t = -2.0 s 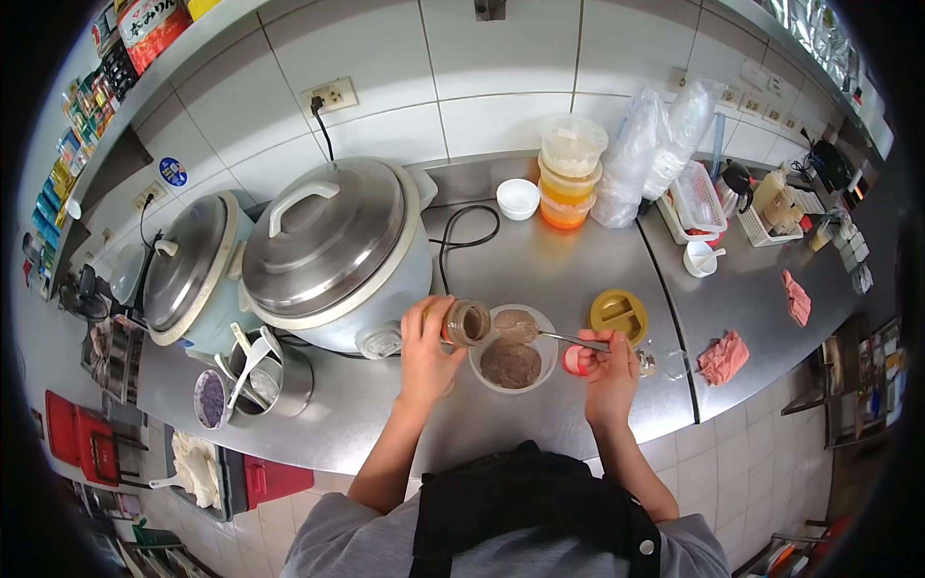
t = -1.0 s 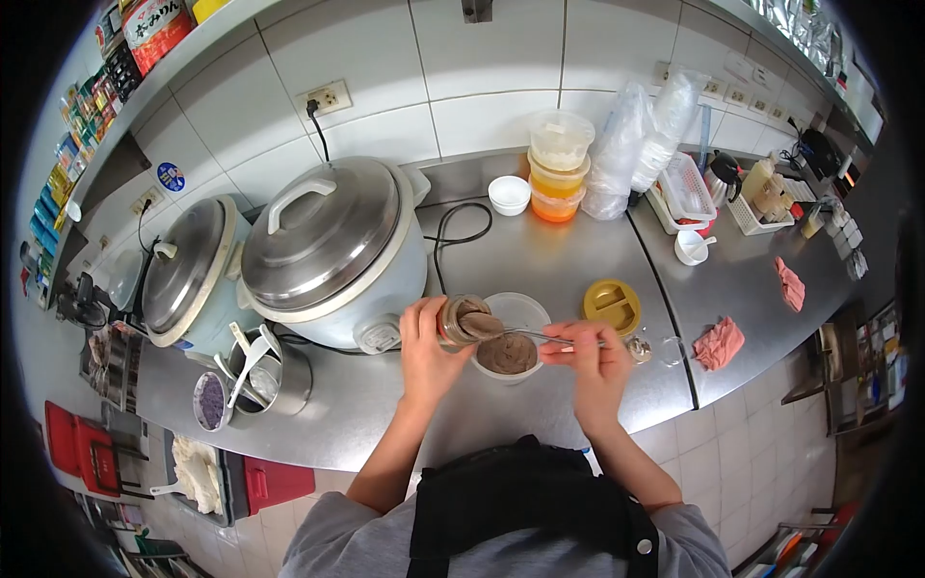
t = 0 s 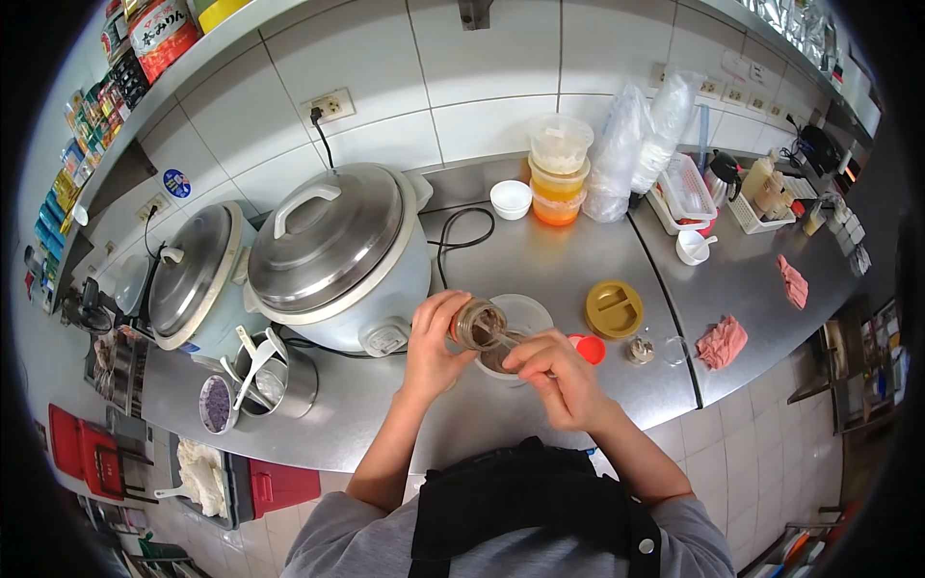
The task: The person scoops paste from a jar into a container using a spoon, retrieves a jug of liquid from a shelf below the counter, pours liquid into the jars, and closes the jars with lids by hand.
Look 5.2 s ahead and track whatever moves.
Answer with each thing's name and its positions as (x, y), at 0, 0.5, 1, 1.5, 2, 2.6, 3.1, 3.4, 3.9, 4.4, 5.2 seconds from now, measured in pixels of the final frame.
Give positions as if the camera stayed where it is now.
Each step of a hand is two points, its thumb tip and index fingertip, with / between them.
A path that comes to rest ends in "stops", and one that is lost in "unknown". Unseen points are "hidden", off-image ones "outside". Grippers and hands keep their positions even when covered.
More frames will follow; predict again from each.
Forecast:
glass jar of brown paste: (474, 324) (484, 319) (486, 316) (464, 305) (462, 312) (456, 312) (463, 314) (463, 314) (471, 317) (476, 310) (464, 304)
metal spoon: (500, 337) (531, 327) (535, 326) (525, 351) (542, 340) (540, 337) (501, 325) (474, 327) (484, 333) (521, 322) (551, 333)
left hand: (475, 346)/(468, 297) (477, 338)/(475, 293) (466, 328)/(481, 291) (451, 315)/(468, 285) (452, 331)/(460, 291) (451, 328)/(449, 290) (472, 328)/(444, 290) (471, 327)/(439, 290) (468, 333)/(459, 291) (468, 327)/(470, 286) (448, 318)/(468, 286)
right hand: (530, 374)/(525, 372) (583, 321)/(562, 321) (595, 317)/(574, 314) (560, 345)/(548, 344) (588, 333)/(572, 333) (582, 334)/(567, 334) (544, 335)/(536, 330) (476, 371)/(475, 353) (495, 378)/(489, 373) (570, 315)/(545, 307) (610, 330)/(590, 323)

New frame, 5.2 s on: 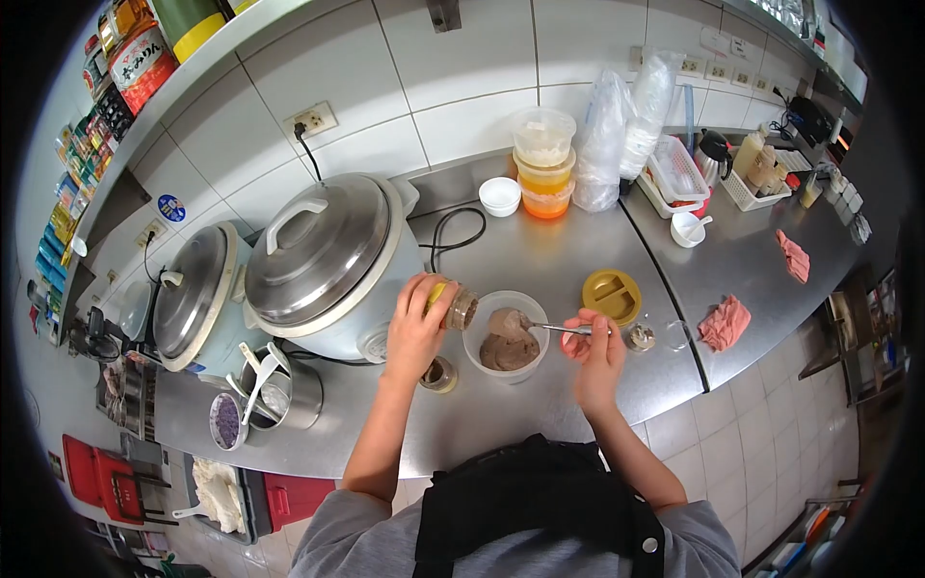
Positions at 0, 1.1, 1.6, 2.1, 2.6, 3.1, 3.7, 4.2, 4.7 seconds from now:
glass jar of brown paste: (454, 305) (461, 313) (457, 318) (460, 325) (464, 319) (448, 310) (434, 318) (444, 319) (451, 326)
metal spoon: (543, 327) (485, 332) (460, 335) (469, 344) (500, 330) (523, 321) (540, 319) (472, 339) (459, 344)
left hand: (440, 319)/(456, 286) (476, 326)/(440, 294) (488, 328)/(433, 298) (464, 337)/(445, 298) (466, 335)/(449, 295) (450, 327)/(436, 289) (446, 332)/(418, 297) (470, 321)/(421, 302) (456, 345)/(442, 297)
right hand: (604, 320)/(583, 314) (485, 376)/(486, 359) (476, 380)/(462, 352) (488, 401)/(476, 396) (539, 327)/(520, 325) (593, 315)/(576, 312) (588, 313)/(571, 314) (484, 387)/(487, 369) (484, 400)/(479, 388)

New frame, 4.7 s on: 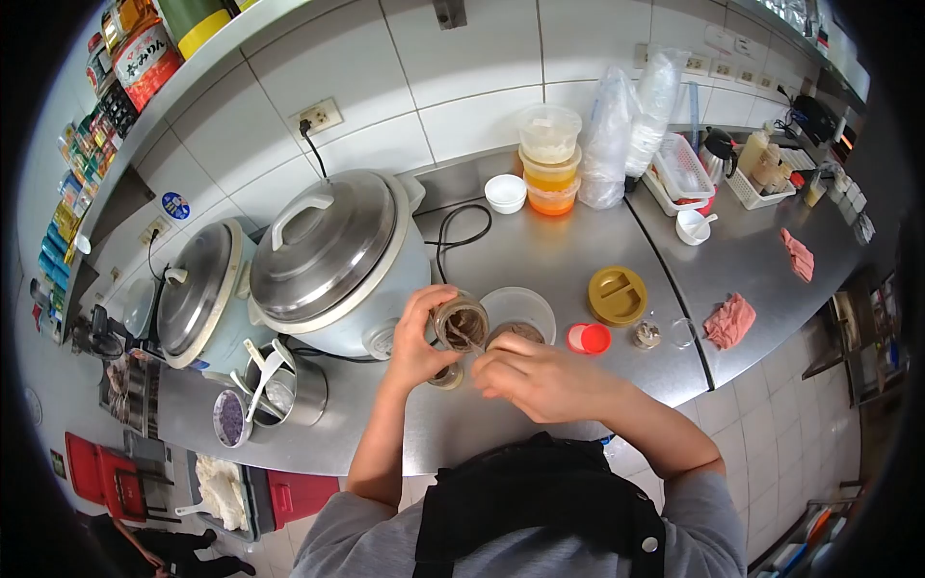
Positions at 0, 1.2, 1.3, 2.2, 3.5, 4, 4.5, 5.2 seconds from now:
glass jar of brown paste: (458, 322) (456, 316) (459, 319) (472, 322) (462, 324) (477, 337) (448, 325) (450, 405)
metal spoon: (467, 340) (472, 341) (477, 345) (499, 326) (551, 315) (508, 348) (535, 316) (519, 342)
left hand: (463, 341)/(449, 292) (486, 330)/(436, 297) (486, 332)/(439, 297) (481, 336)/(458, 301) (465, 344)/(452, 296) (473, 361)/(480, 309) (458, 348)/(445, 302) (472, 415)/(433, 390)
right hand: (492, 396)/(487, 383) (488, 387)/(490, 366) (496, 376)/(500, 357) (536, 322)/(522, 324) (628, 316)/(610, 314) (527, 388)/(521, 376) (605, 295)/(581, 300) (527, 339)/(532, 327)

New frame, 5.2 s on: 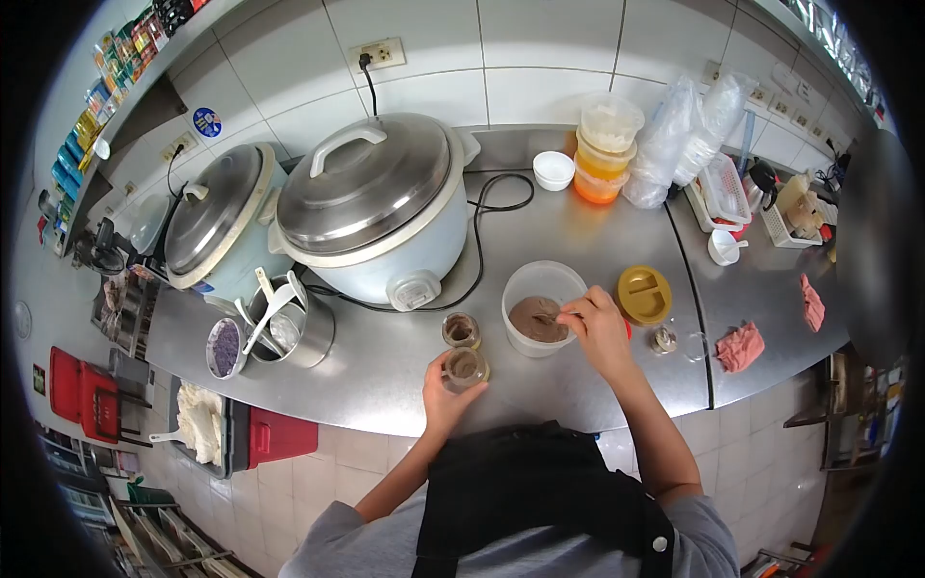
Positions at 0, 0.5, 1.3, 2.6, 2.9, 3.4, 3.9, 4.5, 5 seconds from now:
crumpled foil and plastic jar seals: (663, 340) (663, 340) (663, 340) (689, 342) (687, 339) (676, 341) (720, 378) (772, 468) (801, 464)
left hand: (484, 385)/(449, 352) (479, 402)/(463, 379) (562, 434)/(552, 427) (555, 445)/(544, 439) (555, 446)/(544, 440) (561, 444)/(554, 435) (631, 398)/(639, 381) (670, 333)/(668, 331) (744, 369)/(755, 362)
right hand: (562, 317)/(569, 305) (666, 334)/(674, 328) (667, 374)/(686, 361) (682, 346)/(702, 328) (673, 349)/(694, 326) (664, 347)/(677, 328) (704, 378)/(721, 364) (762, 466)/(773, 460) (792, 461)/(801, 456)

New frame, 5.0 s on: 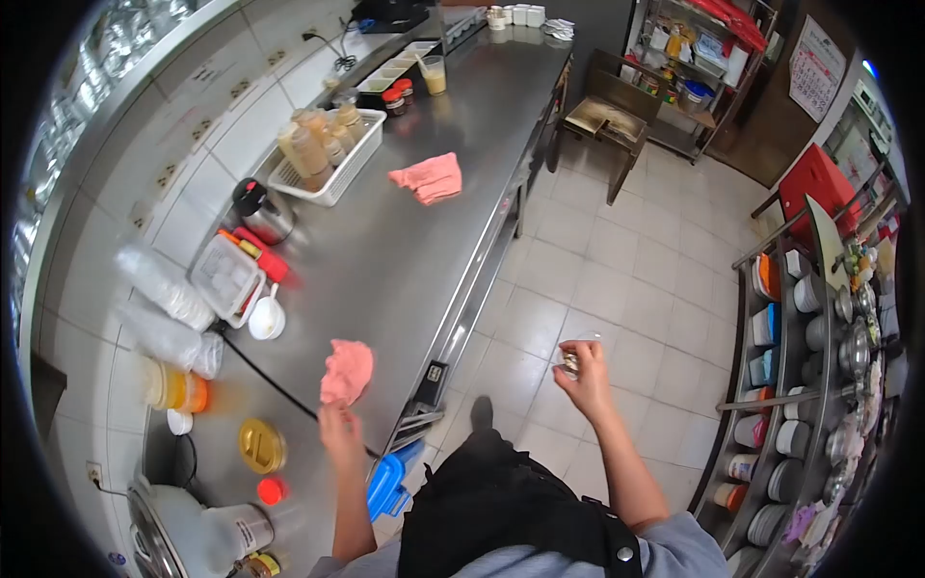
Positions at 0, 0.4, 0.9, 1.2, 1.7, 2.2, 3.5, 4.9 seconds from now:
crumpled foil and plastic jar seals: (569, 364) (607, 290) (697, 228) (711, 171) (733, 142) (757, 131) (796, 120) (847, 185)
left hand: (348, 417)/(345, 403) (535, 292)/(542, 279) (691, 177)/(698, 171) (667, 158)/(672, 152) (704, 117)/(708, 113) (734, 112)/(739, 107) (773, 110)/(775, 108) (839, 173)/(842, 174)
right hand: (556, 370)/(565, 348) (594, 297)/(601, 277) (686, 229)/(695, 219) (702, 173)/(706, 165) (725, 142)/(729, 138) (752, 129)/(756, 128) (793, 119)/(795, 118) (845, 182)/(848, 186)

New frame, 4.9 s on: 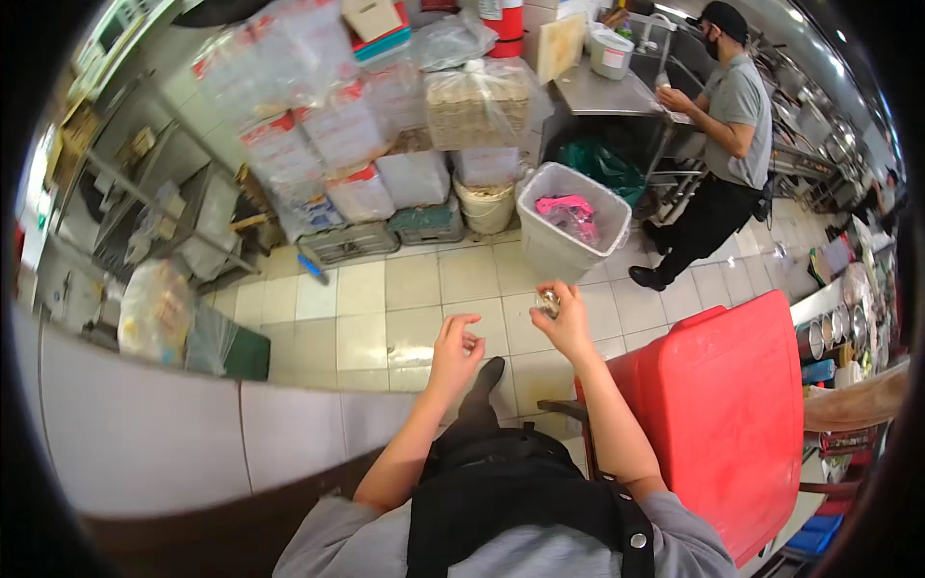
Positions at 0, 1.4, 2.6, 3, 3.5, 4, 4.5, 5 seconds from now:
left hand: (480, 341)/(476, 320) (515, 310)/(511, 302) outside outside (674, 574)/(669, 571) (713, 575)/(713, 567) outside (754, 571)/(751, 570)
right hand: (532, 314)/(540, 290) (531, 444)/(533, 458) outside outside outside outside outside unknown

